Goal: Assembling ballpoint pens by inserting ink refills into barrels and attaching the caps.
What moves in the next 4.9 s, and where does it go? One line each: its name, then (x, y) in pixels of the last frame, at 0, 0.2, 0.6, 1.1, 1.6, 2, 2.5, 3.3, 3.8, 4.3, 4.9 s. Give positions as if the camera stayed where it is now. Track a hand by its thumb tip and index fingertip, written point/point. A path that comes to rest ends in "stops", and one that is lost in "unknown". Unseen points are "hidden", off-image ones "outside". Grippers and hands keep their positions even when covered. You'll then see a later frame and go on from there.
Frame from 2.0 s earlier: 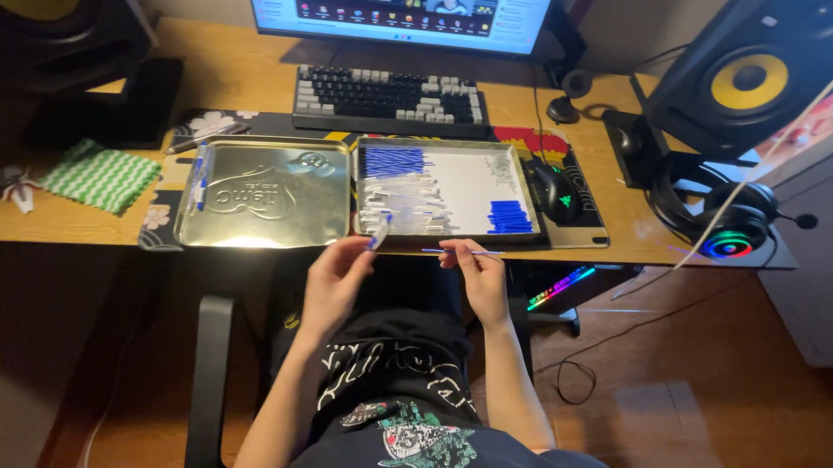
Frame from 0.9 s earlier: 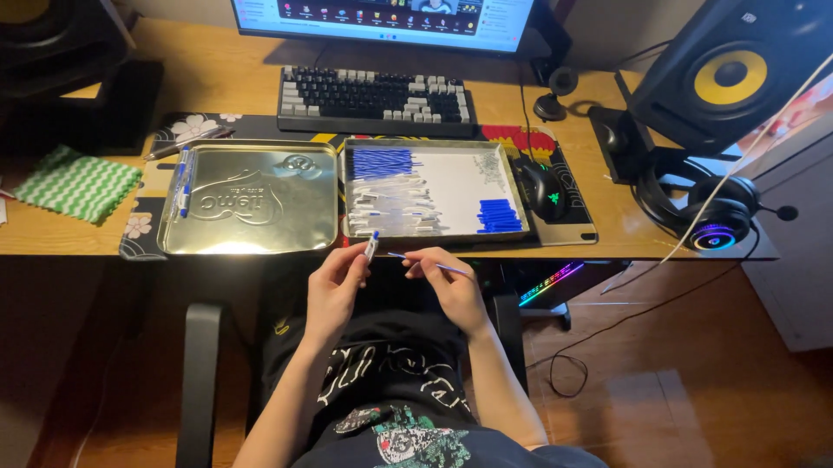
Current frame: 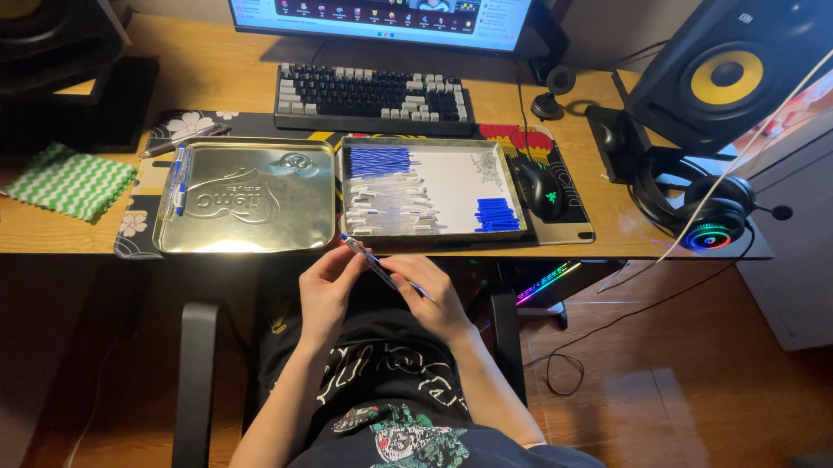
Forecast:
blue ink refill: (409, 281) (405, 281) (421, 273) (427, 267) (439, 276) (464, 273) (558, 255) hidden hidden hidden (463, 250)
clear pen barrel with white clip: (371, 261) (374, 263) (378, 272) (393, 269) (399, 274) (407, 279) (407, 276) (407, 276) (403, 282) (402, 273) (421, 254)
blue pen plunger cap: (344, 238) (348, 239) (361, 249) (395, 262) (408, 270) (423, 269) (510, 205) (505, 223) hidden hidden hidden
left hand: (364, 256)/(360, 241) (369, 259)/(365, 243) (380, 269)/(378, 254) (398, 279)/(393, 265) (401, 282)/(400, 269) (406, 284)/(414, 276) (408, 286)/(415, 278) (406, 286)/(411, 274) (399, 285)/(401, 253) (377, 267)/(381, 249) (406, 280)/(409, 272)
right hand: (390, 275)/(380, 262) (390, 276)/(379, 265) (404, 269)/(388, 266) (413, 266)/(396, 258) (407, 274)/(407, 266) (429, 263)/(425, 260) (512, 207)/(513, 202) (502, 226)/(501, 223) (463, 261)/(455, 259) (420, 293)/(416, 278) (421, 252)/(421, 244)

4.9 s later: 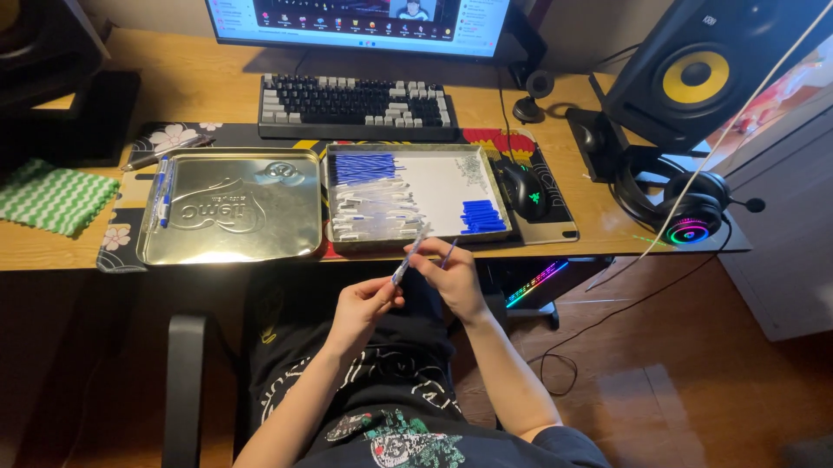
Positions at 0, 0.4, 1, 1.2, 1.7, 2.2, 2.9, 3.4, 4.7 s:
blue ink refill: (449, 252) (507, 198) (450, 188) (433, 185) (394, 178) hidden hidden (390, 233) (427, 131)
clear pen barrel with white clip: (409, 257) (473, 177) (377, 188) (366, 191) hidden hidden hidden hidden hidden
blue ink refill: hidden (401, 261) (407, 262) (404, 261) (378, 246) (385, 246) (386, 245) (370, 256) hidden
left hand: (395, 284)/(398, 277) (388, 281)/(395, 279) (389, 282)/(395, 280) (385, 281)/(392, 279) (372, 272)/(379, 270) (376, 272)/(384, 270) (377, 271)/(384, 271) (373, 272)/(382, 271) (321, 253)/(339, 250)
right hand: (407, 256)/(408, 248) (472, 186)/(468, 171) (386, 186)/(385, 180) (374, 191)/(374, 188) (373, 194)/(361, 196) (420, 176)/(420, 169) (483, 162)/(483, 163) (372, 241)/(360, 237) (414, 136)/(413, 148)

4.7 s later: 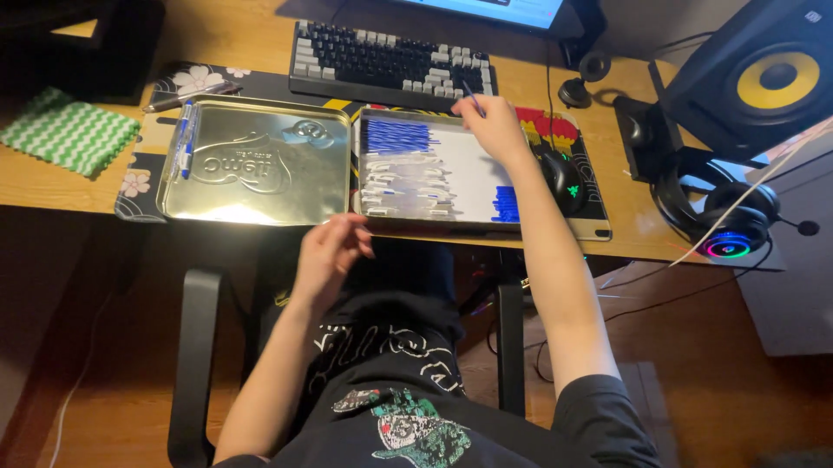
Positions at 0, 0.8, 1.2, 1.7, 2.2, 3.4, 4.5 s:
blue ink refill: (474, 100) (441, 116) (444, 128) (479, 169) (523, 221) (466, 251) (434, 264)
clear pen barrel with white clip: (189, 144) (189, 144) (189, 144) (189, 144) (190, 127) (316, 223) (390, 238)
left hand: (346, 220)/(364, 218) (324, 211)/(343, 209) (307, 208)/(324, 205) (244, 188)/(243, 174) (209, 165)/(197, 167) (329, 227)/(321, 197) (384, 235)/(380, 218)
right hand: (459, 104)/(455, 117) (440, 132)/(430, 130) (441, 140)/(430, 140) (505, 177)/(488, 160) (498, 230)/(483, 216) (462, 229)/(438, 237) (415, 253)/(401, 246)

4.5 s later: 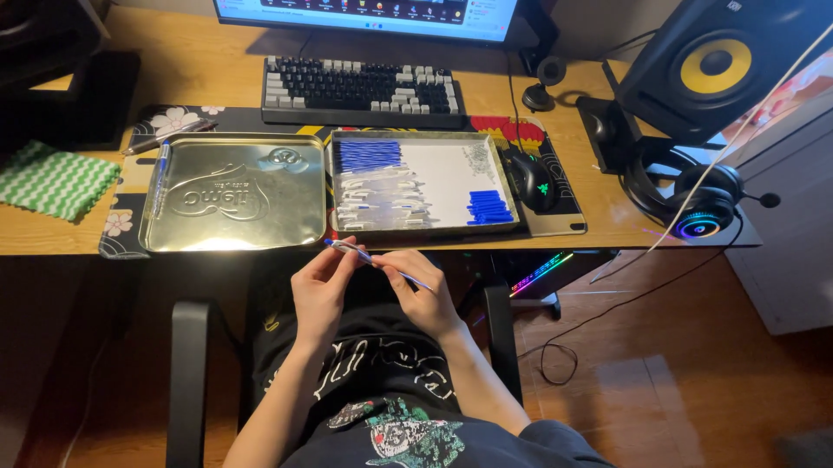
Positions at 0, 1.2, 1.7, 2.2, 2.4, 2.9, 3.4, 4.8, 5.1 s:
blue ink refill: (404, 274) (416, 261) (417, 266) hidden hidden hidden hidden (471, 253) (434, 257)
clear pen barrel with white clip: (358, 254) (385, 268) (387, 273) (407, 282) (406, 281) (410, 282) (405, 278) (432, 263) (416, 255)
blue pen plunger cap: (329, 242) (390, 262) (393, 269) (431, 258) (481, 209) (494, 220) (493, 219) hidden hidden
left hand: (356, 253)/(352, 237) (392, 277)/(387, 266) (390, 279)/(386, 273) (405, 291)/(414, 287) (405, 291)/(413, 285) (409, 295)/(415, 287) (405, 290)/(409, 279) (402, 279)/(402, 272) (403, 278)/(407, 277)
right hand: (384, 265)/(370, 261) (391, 261)/(382, 254) (391, 274)/(392, 265) (429, 258)/(430, 253) (477, 212)/(476, 210) (499, 222)/(496, 219) (499, 223)/(498, 217) (450, 254)/(445, 244) (409, 263)/(405, 253)

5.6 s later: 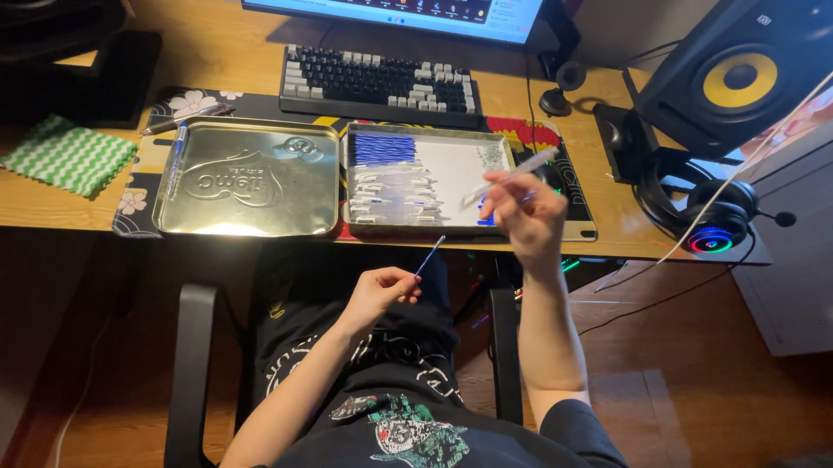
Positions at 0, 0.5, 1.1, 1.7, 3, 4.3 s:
blue ink refill: (527, 198) hidden hidden hidden (420, 193) hidden
clear pen barrel with white clip: (510, 175) (448, 155) (433, 143) (412, 170) hidden hidden
blue ink refill: (428, 257) (442, 284) (441, 279) (443, 279) (392, 233) (390, 225)
left hand: (415, 279)/(420, 281) (428, 297)/(430, 300) (426, 294)/(428, 297) (427, 295)/(429, 298) (388, 256)/(394, 255) (386, 256)/(393, 256)
right hand: (490, 187)/(485, 177) (462, 175)/(452, 166) (439, 152)/(435, 145) (418, 173)/(418, 161) (392, 208)/(391, 202) (451, 165)/(444, 158)

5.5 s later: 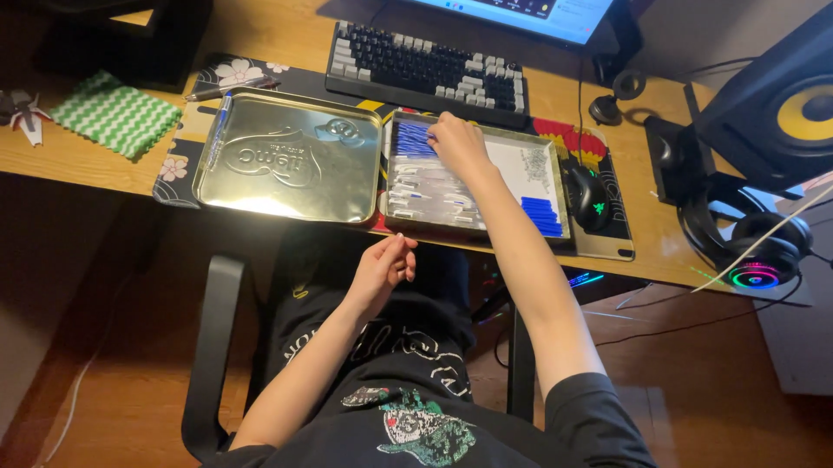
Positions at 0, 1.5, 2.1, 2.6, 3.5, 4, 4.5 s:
blue ink refill: hidden (515, 171) (528, 249) (487, 244) (482, 277) (463, 281) (460, 282)
clear pen with blue plunger: (219, 131) (244, 127) (482, 264) (452, 258) (434, 260) (427, 257) (426, 252)
left hand: (401, 236)/(416, 244) (216, 159)/(220, 155) (440, 280)/(459, 262) (446, 269)/(450, 261) (437, 257)/(432, 239) (419, 243)/(418, 232) (422, 240)/(421, 231)
right hand: (429, 142)/(432, 142) (518, 181)/(513, 187) (512, 251)/(499, 246) (480, 246)/(460, 236) (456, 258)/(445, 250) (439, 261)/(431, 255) (436, 263)/(431, 258)

